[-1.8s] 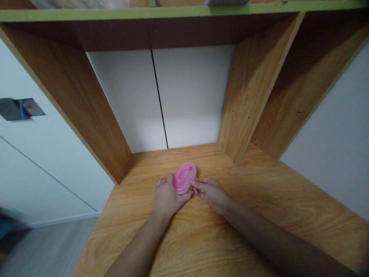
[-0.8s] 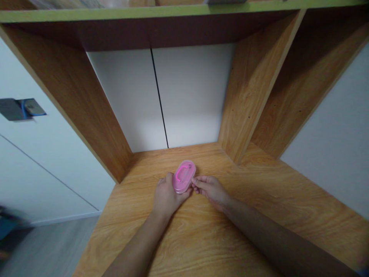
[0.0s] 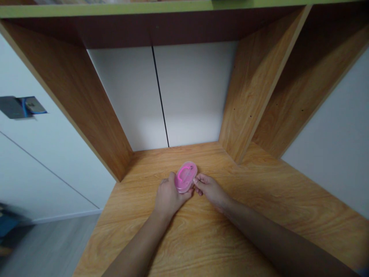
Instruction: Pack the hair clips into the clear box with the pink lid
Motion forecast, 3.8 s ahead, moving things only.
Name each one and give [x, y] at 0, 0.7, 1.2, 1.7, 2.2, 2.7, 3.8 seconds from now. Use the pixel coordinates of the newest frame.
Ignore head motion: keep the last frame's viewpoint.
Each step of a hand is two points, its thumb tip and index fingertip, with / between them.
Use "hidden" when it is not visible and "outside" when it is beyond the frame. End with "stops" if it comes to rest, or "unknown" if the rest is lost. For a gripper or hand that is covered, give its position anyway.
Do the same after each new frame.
pink oval insert: [186, 177] [188, 179] [191, 181] [192, 180] [191, 181] [191, 180] [222, 160]
small black hair tie: hidden hidden [203, 178] [203, 180] [202, 178] [203, 177] [232, 160]
small clear hair ties: hidden hidden [197, 177] [197, 179] [196, 178] [196, 177] [225, 158]
left hand: [190, 189]/[178, 183] [193, 193]/[181, 178] [189, 193]/[173, 163] [189, 193]/[181, 170] stops
right hand: [191, 179]/[196, 186] [195, 178]/[205, 188] [204, 174]/[197, 165] [206, 167]/[200, 169] [204, 173]/[202, 173] [205, 172]/[203, 172] [232, 155]/[232, 154]

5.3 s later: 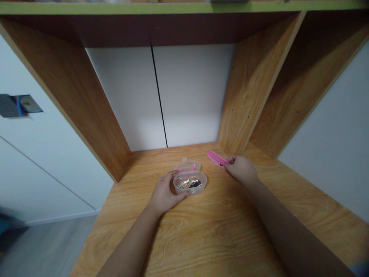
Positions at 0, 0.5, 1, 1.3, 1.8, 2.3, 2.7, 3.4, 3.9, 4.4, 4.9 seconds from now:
clear oval box with hinged lid and pink handle: [190, 181] [190, 181] [190, 181] [190, 181] [190, 181] [189, 180] [190, 179] [196, 174] [194, 176] stops
pink oval insert: [218, 159] [218, 158] [227, 158] stops
black hair clip: [195, 184] [195, 184] [195, 184] [196, 184] [195, 184] [194, 184] [193, 181] [196, 178] [197, 186] [198, 194] [198, 196]
left hand: [187, 193]/[181, 173] [187, 194]/[181, 173] [187, 194]/[181, 173] [187, 194]/[181, 173] [187, 194]/[181, 173] [188, 194]/[181, 174] [185, 190]/[182, 174] [182, 184]/[173, 163] [183, 190]/[182, 171] [185, 191]/[188, 176] [182, 186]/[184, 174]
right hand: [225, 164]/[227, 165] [225, 165]/[226, 165] [230, 159]/[235, 155] [229, 161]/[232, 160] [224, 163]/[226, 159] [200, 179]/[195, 175] [204, 169]/[201, 156] [209, 163]/[203, 163] [209, 167]/[200, 169] [213, 174]/[200, 174] [214, 175]/[201, 172]

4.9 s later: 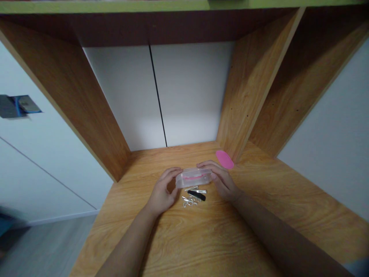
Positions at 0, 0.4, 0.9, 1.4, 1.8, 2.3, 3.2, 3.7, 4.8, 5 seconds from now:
clear oval box with hinged lid and pink handle: [194, 178] [195, 174] [191, 173] [183, 169] [183, 169] [183, 169] [183, 170] [186, 172] [190, 176] [190, 177]
slim silver hair clip: [193, 188] [193, 188] [193, 188] [193, 188] [193, 188] [194, 182] [197, 189] [197, 170] [196, 178] [197, 179]
slim silver hair clip: [201, 192] [201, 192] [201, 192] [201, 192] [201, 192] [201, 192] [200, 191] [197, 172] [197, 179] [198, 180]
left hand: [181, 185]/[183, 173] [184, 188]/[184, 171] [185, 187]/[180, 171] [176, 178]/[172, 168] [176, 180]/[174, 170] [176, 179]/[173, 171] [176, 179]/[173, 172] [178, 180]/[175, 171] [182, 186]/[180, 173] [182, 186]/[180, 173]
right hand: [212, 174]/[200, 172] [213, 162]/[203, 162] [212, 160]/[199, 158] [206, 170]/[203, 169] [196, 183]/[194, 182] [200, 182]/[200, 182] [205, 193]/[202, 190] [203, 175]/[201, 173] [201, 177]/[199, 175] [201, 179]/[198, 177]

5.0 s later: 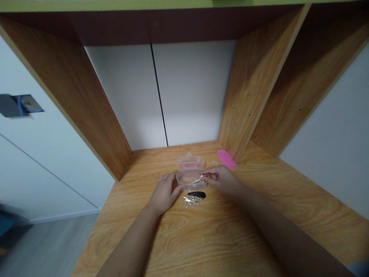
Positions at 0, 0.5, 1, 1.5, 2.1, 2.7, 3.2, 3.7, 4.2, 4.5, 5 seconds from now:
black hair clip: [198, 194] [198, 194] [198, 194] [197, 194] [195, 192] [196, 170] [195, 177] [198, 180] [195, 180] [193, 177] [192, 176]
right hand: [202, 179]/[199, 176] [202, 182]/[198, 183] [203, 181]/[199, 179] [203, 198]/[201, 198] [202, 195]/[201, 195] [203, 171]/[197, 170] [200, 175]/[199, 175] [201, 175]/[197, 174] [202, 174]/[198, 176] [203, 175]/[201, 175] [202, 204]/[199, 200]

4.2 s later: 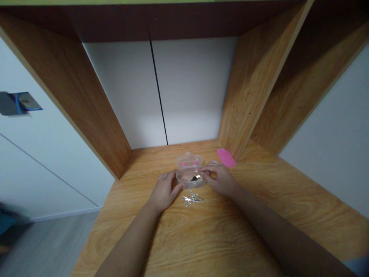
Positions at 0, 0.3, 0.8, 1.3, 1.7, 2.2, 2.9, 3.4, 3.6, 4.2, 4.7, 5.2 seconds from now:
silver bow-shaped hair clip: [196, 197] [196, 197] [195, 196] [195, 195] [194, 208] [199, 211] [201, 217] [195, 209] [193, 203] [194, 171] [195, 177] hidden
silver bow-shaped hair clip: [189, 201] [189, 201] [189, 201] [189, 201] [189, 201] [189, 201] [198, 213] [197, 213] [195, 207] [194, 173] [195, 179] hidden
right hand: [202, 173]/[198, 174] [203, 174]/[201, 173] [202, 202]/[199, 198] [205, 194]/[199, 191] [202, 206]/[198, 200] [204, 209]/[198, 202] [210, 217]/[200, 206] [207, 209]/[200, 207] [203, 204]/[198, 201] [201, 175]/[199, 172] [200, 177]/[200, 176] [229, 163]/[227, 165]

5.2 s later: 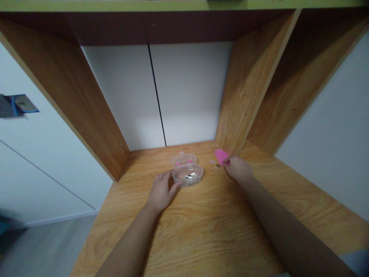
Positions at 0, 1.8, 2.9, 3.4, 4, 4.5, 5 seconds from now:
pink oval insert: [223, 157] [186, 169] stops
small black hair tie: [218, 165] [218, 165] [218, 165] [218, 165] [218, 165] [219, 164] [201, 168]
left hand: [180, 182]/[177, 172] [180, 182]/[174, 165] [180, 182]/[181, 171] [181, 182]/[183, 174] [180, 182]/[179, 171] stops
right hand: [227, 164]/[225, 166] [201, 176]/[201, 177] [199, 180]/[193, 175] [198, 180]/[192, 174] [222, 162]/[220, 162] [221, 162]/[219, 165] [203, 167]/[201, 168]

